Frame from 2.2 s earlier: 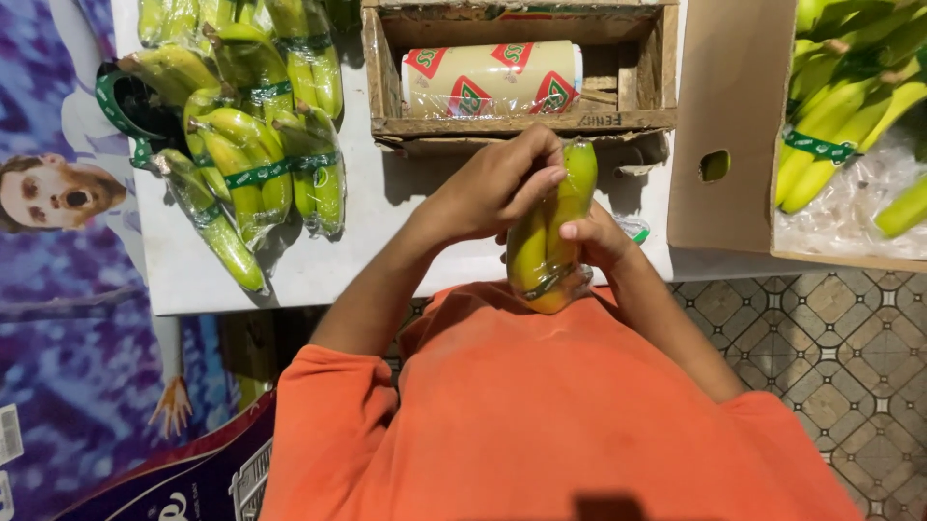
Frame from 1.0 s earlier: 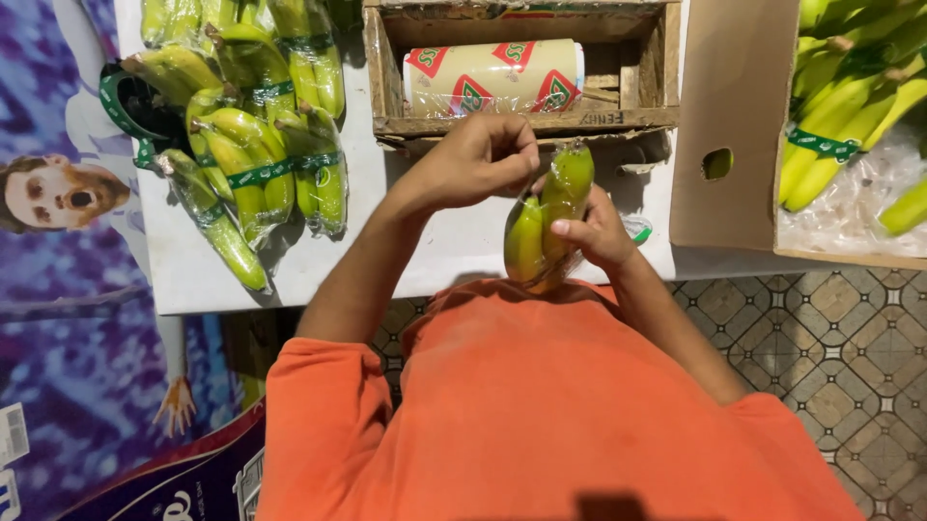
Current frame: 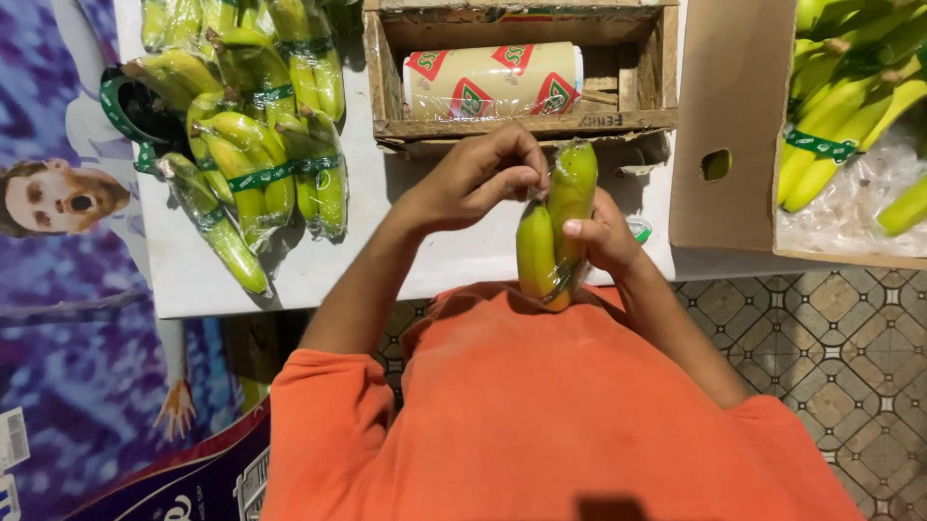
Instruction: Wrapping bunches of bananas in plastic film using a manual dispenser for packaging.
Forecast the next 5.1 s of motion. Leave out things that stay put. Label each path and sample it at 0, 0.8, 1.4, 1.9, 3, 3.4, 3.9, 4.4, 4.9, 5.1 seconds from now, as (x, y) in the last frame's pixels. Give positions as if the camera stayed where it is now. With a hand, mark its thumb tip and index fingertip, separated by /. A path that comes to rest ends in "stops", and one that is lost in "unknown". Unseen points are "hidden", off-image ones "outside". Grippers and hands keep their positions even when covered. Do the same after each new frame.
pair of green-banded bananas in plastic film: (556, 227) (560, 235) (553, 253) (553, 275) (590, 248) (589, 255) (555, 210) (556, 174) (553, 173) (561, 177)
left hand: (539, 174)/(543, 177) (559, 157)/(563, 157) (558, 156)/(561, 166) (552, 202)/(543, 206) (581, 218)/(577, 217) (575, 185)/(571, 182) (532, 172)/(572, 128) (523, 158)/(542, 148) (530, 145)/(569, 154) (533, 160)/(550, 209)
right hand: (558, 226)/(544, 191) (553, 245)/(537, 201) (542, 266)/(532, 238) (542, 293)/(523, 267) (602, 272)/(555, 211) (603, 277)/(548, 253) (541, 215)/(550, 182) (603, 138)/(590, 114) (556, 204)/(570, 116) (558, 210)/(560, 143)

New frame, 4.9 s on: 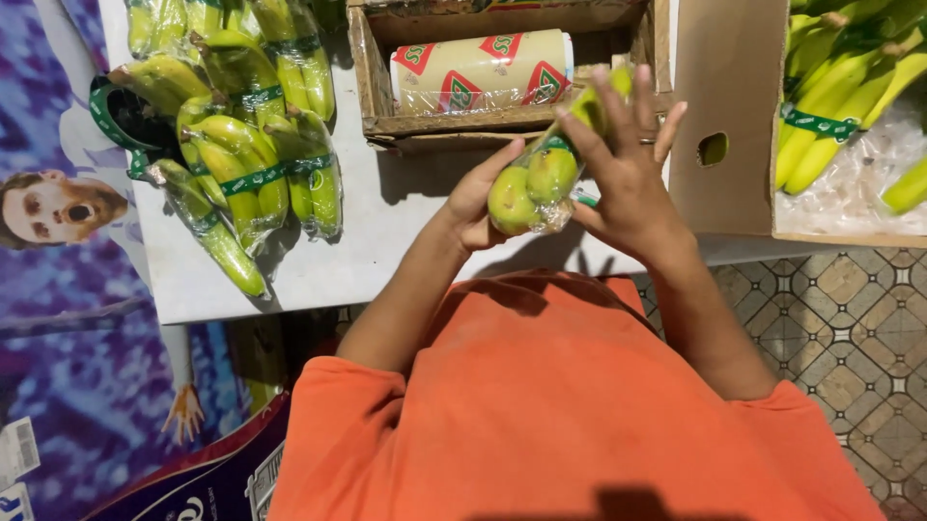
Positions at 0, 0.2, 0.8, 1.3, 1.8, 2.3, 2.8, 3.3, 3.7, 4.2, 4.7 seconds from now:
pair of green-banded bananas in plastic film: (547, 166) (555, 170) (541, 180) (531, 196) (526, 198) (526, 205) (518, 208) (521, 208) (513, 207) (516, 208) (512, 217)
left hand: (523, 139)/(564, 147) (527, 154)/(546, 203) (502, 139)/(520, 142) (528, 113)/(528, 122) (524, 107)/(518, 118) (512, 146)/(500, 127) (493, 125)/(492, 129) (489, 124)/(497, 119) (500, 121)/(497, 122) (500, 169)/(492, 151) (483, 135)/(484, 143)
right hand: (552, 198)/(562, 108) (553, 204)/(552, 136) (537, 206)/(556, 153) (533, 218)/(556, 180) (529, 217)/(553, 188) (529, 221)/(553, 196) (524, 228)/(546, 204) (521, 229)/(548, 203) (515, 235)/(535, 194) (518, 233)/(538, 201) (517, 253)/(545, 214)

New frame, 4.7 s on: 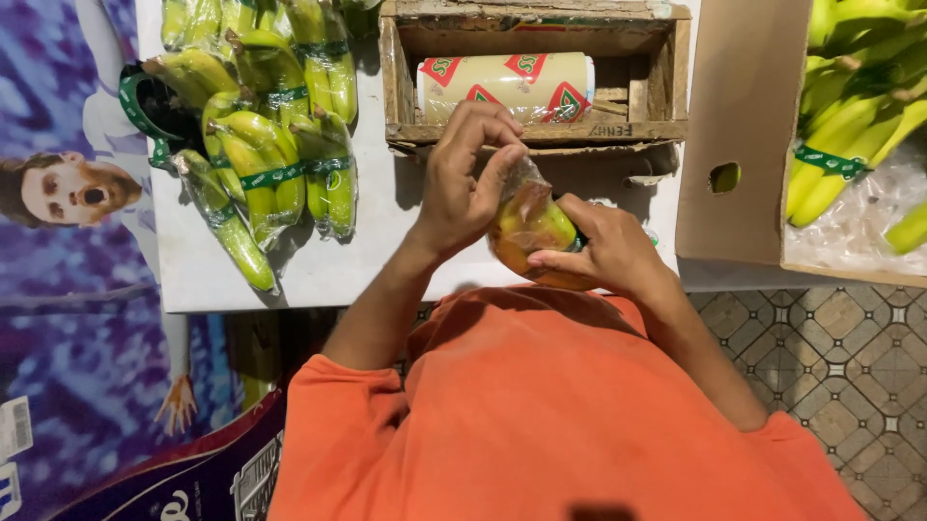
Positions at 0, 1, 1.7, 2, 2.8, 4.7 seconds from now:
pair of green-banded bananas in plastic film: (533, 224) (539, 210) (531, 164) (510, 159) (457, 158) (341, 36)
left hand: (516, 142)/(515, 150) (527, 157)/(538, 148) (476, 171)/(497, 142) (483, 170)/(472, 141) (503, 209)/(403, 154) (365, 26)/(303, 12)
right hand: (533, 260)/(562, 224) (529, 229)/(555, 206) (560, 133)/(537, 140) (541, 136)/(521, 131) (491, 165)/(480, 148) (507, 151)/(507, 125)

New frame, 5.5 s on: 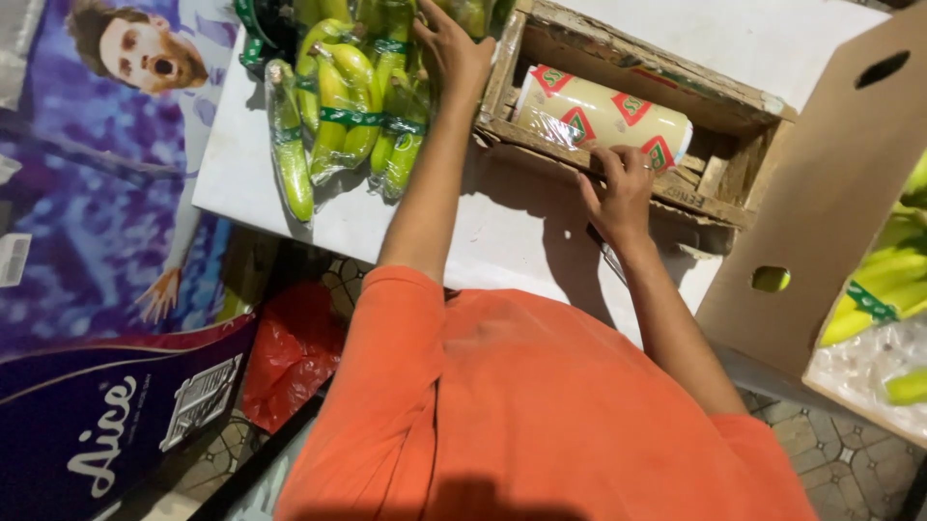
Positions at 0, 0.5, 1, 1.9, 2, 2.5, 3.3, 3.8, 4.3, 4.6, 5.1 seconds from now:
pair of green-banded bananas in plastic film: (471, 14) (450, 40) stops
pair of yellow-green bananas with green band: (908, 388) (908, 388) (908, 388) outside outside outside (737, 267) (547, 234) (538, 245) (562, 245) (567, 243)
left hand: (491, 38)/outside (521, 101)/(497, 60) (530, 123)/(509, 78) (550, 138)/(537, 99) (550, 138)/(537, 102) (599, 218)/(596, 194) (580, 245)/(597, 220) (506, 215)/(500, 206) (508, 206)/(494, 218) (540, 203)/(516, 217) (537, 208)/(505, 247)
right hand: (582, 172)/(594, 147) (632, 177)/(644, 159) (675, 198)/(699, 184) outside outside outside (837, 258)/(876, 245) (601, 217)/(608, 226) (639, 279)/(659, 267) (681, 241)/(698, 236) (691, 126)/(694, 153)

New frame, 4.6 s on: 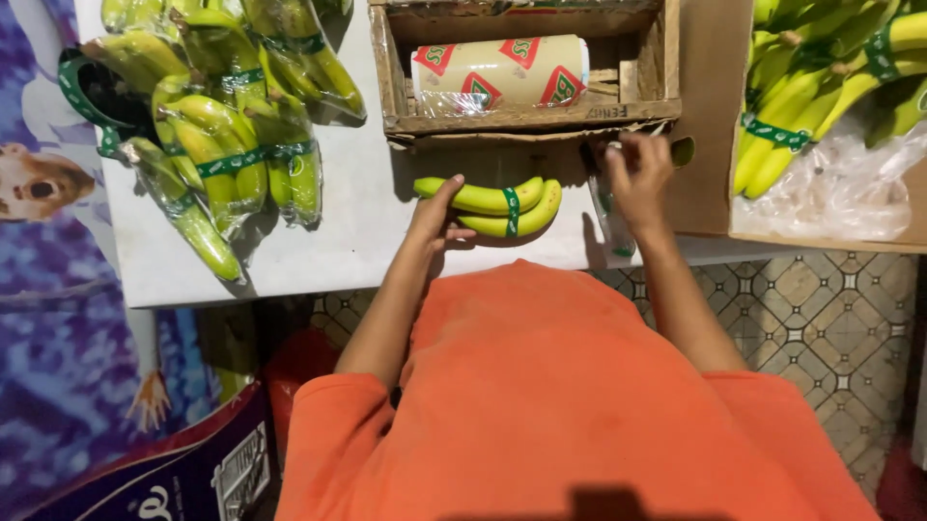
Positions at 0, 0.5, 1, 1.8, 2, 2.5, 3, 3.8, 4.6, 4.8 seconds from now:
roll of plastic film with red logos: (500, 75) (495, 73) (496, 67) (503, 68) (503, 71) (502, 74) (523, 67) stops
left hand: (462, 174)/(451, 195) (460, 179)/(448, 229) (536, 63)/(536, 50) (546, 43)/(541, 38) (544, 59)/(533, 41) (457, 81)/(451, 85) (480, 6)/(488, 3) (605, 10)/(601, 17) outside/(576, 9) outside/(573, 10)
right hand: (608, 154)/(621, 143) (573, 40)/(586, 65) (572, 24)/(582, 50) (553, 49)/(551, 34) (559, 39)/(555, 39) (571, 19)/(566, 22) outside (631, 14)/(637, 7) (519, 170)/(537, 168) (515, 183)/(517, 176)

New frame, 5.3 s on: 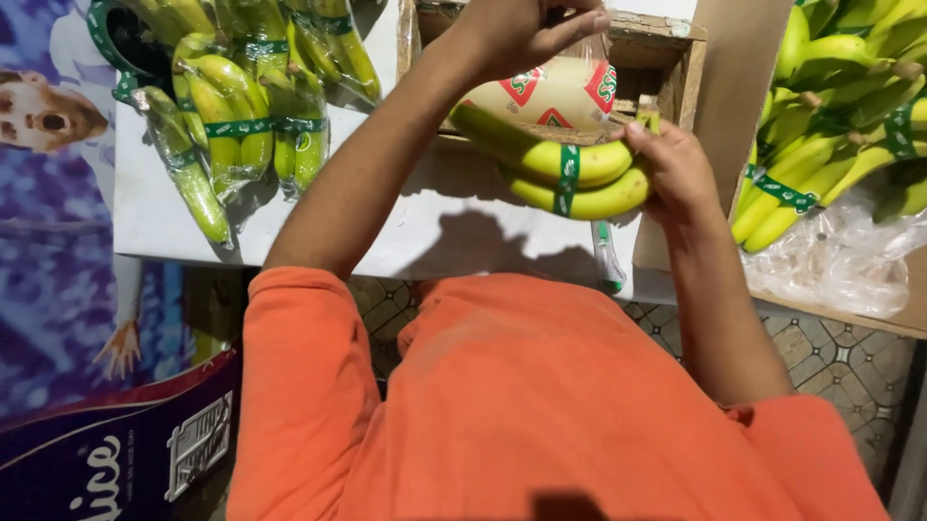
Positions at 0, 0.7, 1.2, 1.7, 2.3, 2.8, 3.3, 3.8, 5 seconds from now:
pair of yellow-green bananas with green band: (562, 171) (567, 114) (568, 109) (565, 116) (564, 105) (543, 99) (540, 96) (525, 96) (513, 94)
roll of plastic film with red logos: (533, 93) (530, 75) (507, 83) stops
left hand: (605, 25)/(585, 32) (597, 27)/(584, 36) (552, 166)/(548, 171) (507, 181)/(531, 169) (508, 123)/(501, 118) (514, 52)/(489, 91) (499, 81)/(494, 82) (479, 83)/(472, 73) (480, 51)/(463, 68)
right hand: (621, 132)/(612, 140) (617, 69)/(601, 74) (623, 60)/(617, 72) (630, 68)/(620, 80) (633, 63)/(622, 75) (597, 110)/(601, 103) (597, 160)/(617, 88) (568, 137)/(579, 111) (582, 151)/(594, 104)

